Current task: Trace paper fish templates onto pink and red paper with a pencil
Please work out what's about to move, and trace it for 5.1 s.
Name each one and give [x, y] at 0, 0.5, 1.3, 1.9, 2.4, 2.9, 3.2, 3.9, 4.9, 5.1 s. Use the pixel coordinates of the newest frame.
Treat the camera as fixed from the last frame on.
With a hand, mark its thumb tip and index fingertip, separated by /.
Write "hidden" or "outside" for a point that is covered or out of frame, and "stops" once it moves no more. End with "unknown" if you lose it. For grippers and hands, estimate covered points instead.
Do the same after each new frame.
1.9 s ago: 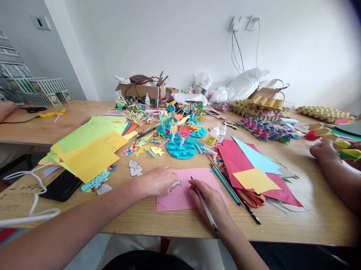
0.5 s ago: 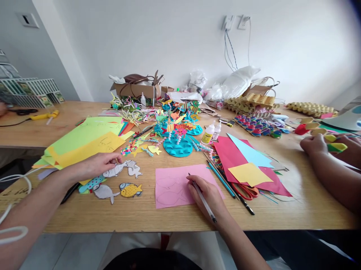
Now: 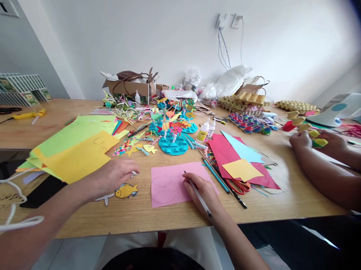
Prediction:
gray pen with black ends: [199, 196] [205, 196] [185, 190] [181, 194] [181, 195] [180, 194] [181, 194] [183, 195] [188, 197] [187, 197]
left hand: [132, 171]/[138, 176] [154, 174]/[158, 180] [149, 175]/[160, 183] [150, 173]/[161, 180] [150, 172]/[161, 180] [150, 172]/[161, 179] [150, 172]/[161, 179] [150, 172]/[161, 179] [145, 179]/[161, 189] [146, 179]/[160, 190]
right hand: [187, 182]/[181, 178] [186, 179]/[177, 176] [172, 182]/[168, 182] [171, 184]/[165, 184] [170, 185]/[164, 184] [170, 185]/[164, 183] [171, 184]/[165, 184] [172, 185]/[168, 184] [173, 191]/[168, 191] [172, 192]/[167, 191]

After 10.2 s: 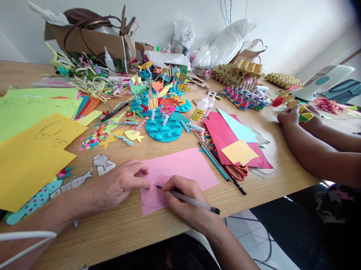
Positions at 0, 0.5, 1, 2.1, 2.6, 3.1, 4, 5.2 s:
gray pen with black ends: [187, 199] [188, 198] [188, 198] [188, 197] [189, 197] [195, 188] [182, 184] [182, 184]
left hand: [135, 178]/[150, 191] [134, 179]/[151, 191] [135, 179]/[150, 191] [134, 179]/[150, 191] [134, 179]/[150, 191] [134, 180]/[150, 191] [136, 175]/[152, 180] [137, 175]/[152, 181]
right hand: [169, 194]/[163, 194] [170, 193]/[164, 194] [169, 193]/[164, 194] [171, 193]/[165, 194] [170, 193]/[166, 194] [170, 182]/[166, 183] [166, 178]/[158, 177] [166, 179]/[158, 177]

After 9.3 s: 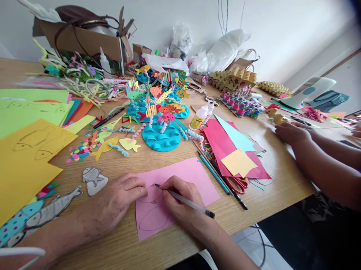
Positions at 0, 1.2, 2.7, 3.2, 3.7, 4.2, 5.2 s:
gray pen with black ends: [184, 200] [185, 200] [235, 258] outside outside [218, 229] [206, 221]
left hand: [130, 192]/[149, 198] [129, 194]/[149, 199] [100, 164]/[114, 161] [92, 183]/[108, 176] [103, 184]/[116, 175] [135, 188]/[145, 176] [150, 177]/[153, 176]
right hand: [167, 193]/[160, 193] [169, 194]/[161, 193] [212, 237]/[204, 232] [207, 257]/[199, 258] outside [202, 217]/[194, 211] [192, 216]/[190, 205]

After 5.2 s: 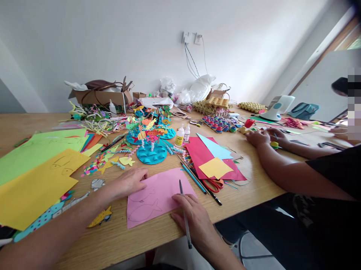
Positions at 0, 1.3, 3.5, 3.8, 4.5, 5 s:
gray pen with black ends: [185, 214] [188, 213] [206, 202] [230, 180] [213, 169] [217, 170]
pink paper sheet with fish outlines: [160, 195] [151, 187] hidden [67, 157] stops
left hand: [142, 183]/[144, 183] [137, 174]/[138, 176] unknown
right hand: [175, 213]/[171, 201] [179, 204]/[175, 198] [196, 192]/[191, 187] [219, 177]/[219, 171] [203, 176]/[204, 163] [212, 169]/[208, 164]

